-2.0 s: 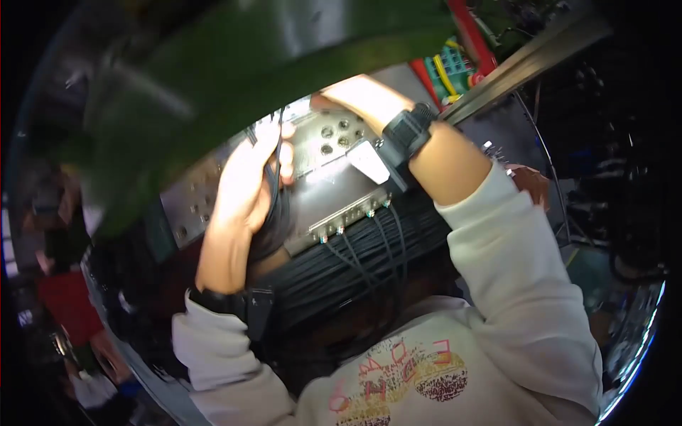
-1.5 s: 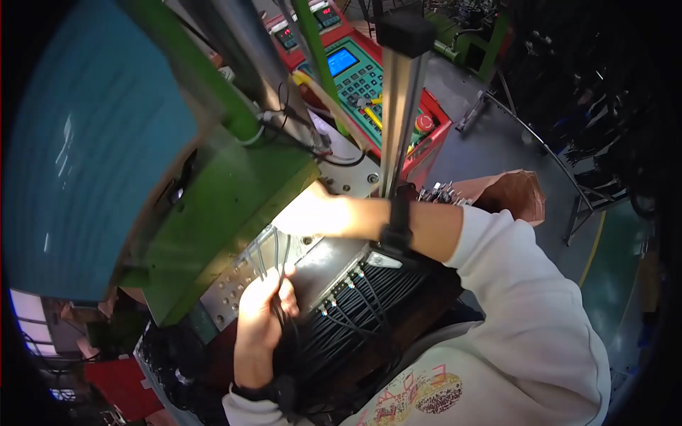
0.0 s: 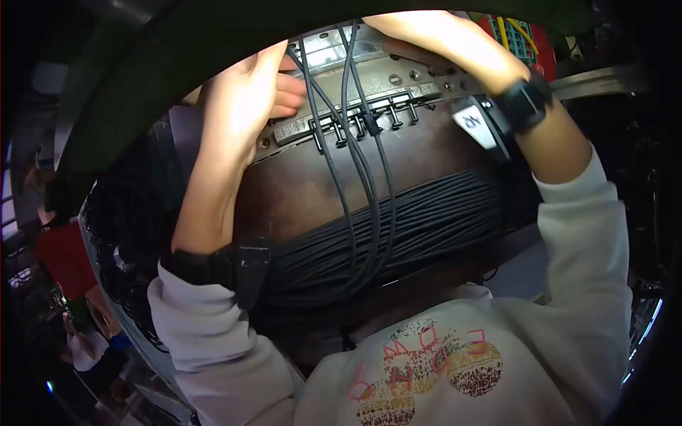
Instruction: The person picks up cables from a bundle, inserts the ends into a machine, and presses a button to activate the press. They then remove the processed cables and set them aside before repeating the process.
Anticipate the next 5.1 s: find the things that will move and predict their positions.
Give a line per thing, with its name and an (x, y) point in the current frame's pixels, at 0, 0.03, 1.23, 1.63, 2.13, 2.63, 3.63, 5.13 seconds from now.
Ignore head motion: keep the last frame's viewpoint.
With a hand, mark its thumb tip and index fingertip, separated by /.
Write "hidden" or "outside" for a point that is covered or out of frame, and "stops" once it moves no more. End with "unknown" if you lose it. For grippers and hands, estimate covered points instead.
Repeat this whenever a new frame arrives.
slotted metal fixture bar: (357, 110) (357, 110) (357, 110) (357, 110) (357, 110) (357, 110) (394, 140) (401, 187)
bunch of four black cables: (360, 176) (356, 174) (210, 232) stops
black plastic molding runner: (364, 119) (364, 119) (364, 119) (364, 119) (364, 119) (364, 119) (380, 99) hidden
left hand: (289, 49)/(302, 56) (284, 46)/(293, 47) (258, 77)/(254, 35) (324, 362)/(325, 336) (308, 314)/(292, 297) (307, 308)/(293, 289) (347, 182)/(326, 149) (406, 258)/(436, 255)
right hand: (405, 42)/(406, 44) (392, 47)/(394, 48) (375, 40)/(372, 24) (582, 174)/(576, 151) (491, 241)/(495, 222) (491, 232)/(494, 218) (411, 127)/(403, 99) (432, 173)/(417, 153)

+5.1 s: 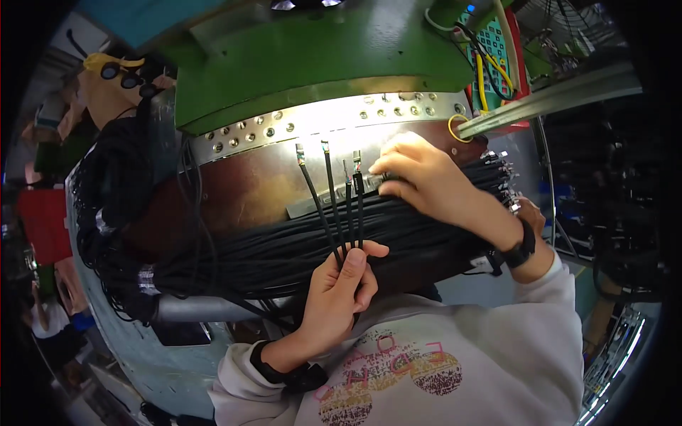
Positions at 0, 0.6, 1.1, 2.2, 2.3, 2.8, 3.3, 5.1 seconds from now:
slotted metal fixture bar: (357, 189) (345, 190) (340, 191) (358, 188) (355, 188) (357, 185) (355, 191) (348, 191)
bunch of four black cables: (192, 197) (192, 197) (192, 197) (192, 197) (192, 197) (192, 197) (287, 113) hidden
bunch of four black cables: (343, 240) (325, 265) (337, 267) (370, 245) (365, 240) (373, 240) (373, 247) (370, 253)
left hand: (354, 248)/(383, 253) (322, 272)/(344, 259) (343, 277)/(380, 289) (401, 273)/(388, 317) (422, 276)/(391, 313) (294, 183)/(281, 142) (296, 114)/(275, 101) (51, 269)/(45, 274)
right hand: (388, 182)/(375, 163) (369, 179)/(359, 172) (343, 208)/(329, 197) (389, 186)/(383, 178) (393, 181)/(389, 175) (401, 182)/(402, 173) (342, 122)/(349, 128) (365, 159)/(356, 135)

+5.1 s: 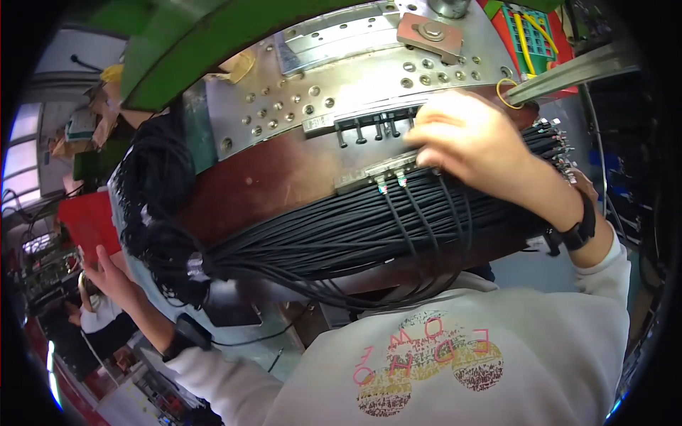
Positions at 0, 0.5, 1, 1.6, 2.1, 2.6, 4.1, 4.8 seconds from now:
slotted metal fixture bar: (364, 115) (364, 115) (364, 115) (364, 115) (364, 115) (364, 115) (390, 110) (429, 161)
bunch of four black cables: (428, 229) (365, 126) (401, 144) (366, 184) stops
left hand: (99, 263)/(93, 268) (324, 30)/(353, 47) (320, 46)/(320, 16) (313, 54)/(299, 14) (309, 293)/(301, 279) (315, 284)/(307, 268) (307, 235)/(307, 220) (454, 261)/(468, 272)
right hand: (421, 130)/(410, 105) (393, 26)/(387, 14) (398, 31)/(397, 40) (400, 25)/(398, 17) (510, 247)/(519, 224) (504, 238)/(509, 223) (414, 119)/(400, 98) (465, 157)/(453, 138)

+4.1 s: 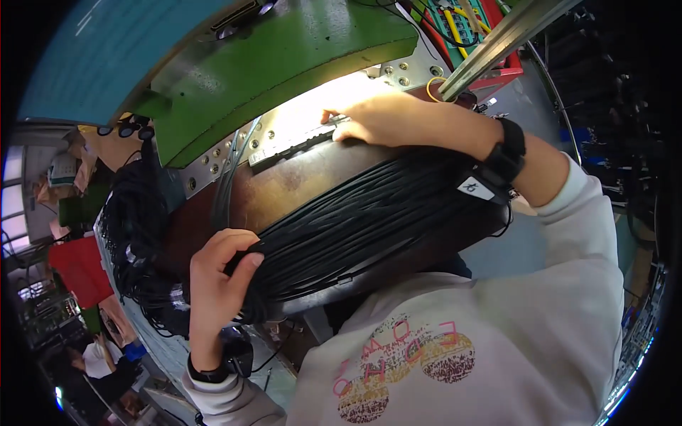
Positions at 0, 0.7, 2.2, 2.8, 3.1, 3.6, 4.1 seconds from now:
slotted metal fixture bar: (318, 134) (360, 173) (352, 180) (357, 174) stops
bunch of four black cables: hidden (392, 233) (342, 249) (367, 236) (371, 233) (379, 230) (381, 224)
left hand: (260, 258)/(257, 244) (396, 262)/(418, 270) (356, 273)/(390, 279) (371, 261)/(400, 266) (383, 264)/(415, 274) (403, 259)/(427, 276) (406, 272)/(417, 273)
right hand: (345, 137)/(331, 120) (398, 162)/(382, 147) (358, 182)/(358, 173) (382, 162)/(377, 156) (387, 166)/(384, 161) (393, 161)/(388, 153) (408, 160)/(407, 155)

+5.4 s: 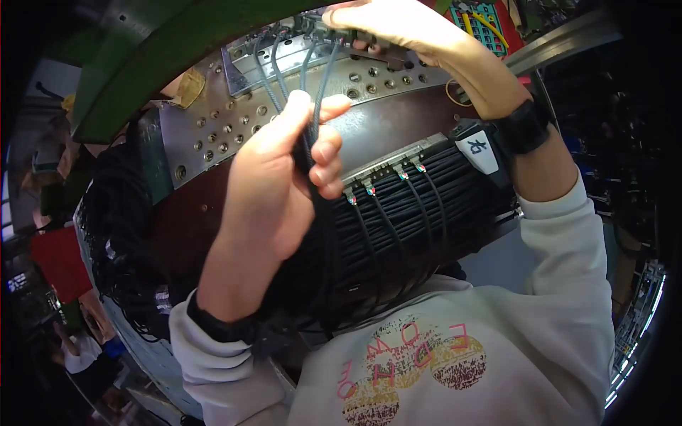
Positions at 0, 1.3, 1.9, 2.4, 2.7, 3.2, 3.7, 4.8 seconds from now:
slotted metal fixture bar: (309, 30) (340, 122) stops
bunch of four black cables: (403, 229) (301, 141) (192, 219) stops
left hand: (287, 91)/(337, 109) (262, 42)/(273, 51) (250, 64)/(263, 32) (307, 327)/(299, 312) (291, 307)/(281, 297) (293, 269)/(287, 258) (414, 257)/(409, 230) (299, 233)/(288, 224)
right hand: outside/(334, 20) (342, 34)/(345, 28) (332, 25)/(338, 20) (542, 199)/(549, 178) (479, 226)/(478, 212) (423, 150)/(421, 138) (469, 135)/(468, 104) (564, 141)/(559, 115)

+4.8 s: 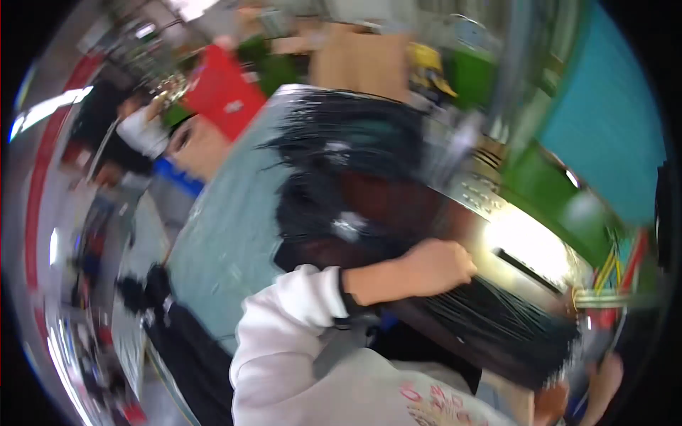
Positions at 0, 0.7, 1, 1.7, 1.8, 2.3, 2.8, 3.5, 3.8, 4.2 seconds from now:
slotted metal fixture bar: (531, 267) (531, 267) (531, 267) (531, 267) (531, 267) (517, 282) (520, 283) (517, 284) (516, 284) (522, 288)
bunch of four black cables: hidden (537, 313) (529, 347) (490, 307) (495, 306) (485, 297) (497, 299) (506, 309) (515, 313) (511, 327)
left hand: (461, 283)/(458, 273) (528, 319)/(514, 317) (529, 362)/(518, 374) (489, 312)/(499, 330) (490, 311)/(500, 331) (491, 298)/(493, 324) (504, 298)/(512, 314) (514, 308)/(514, 322) (527, 336)/(507, 364) (525, 281)/(525, 268)
right hand: (596, 356)/(605, 341) (542, 332)/(547, 312) (543, 325)/(549, 310) (516, 295)/(523, 281) (514, 298)/(521, 287) (509, 285)/(513, 279) (520, 293)/(526, 285) (532, 294)/(537, 284) (533, 295)/(538, 288) (535, 299)/(542, 291)

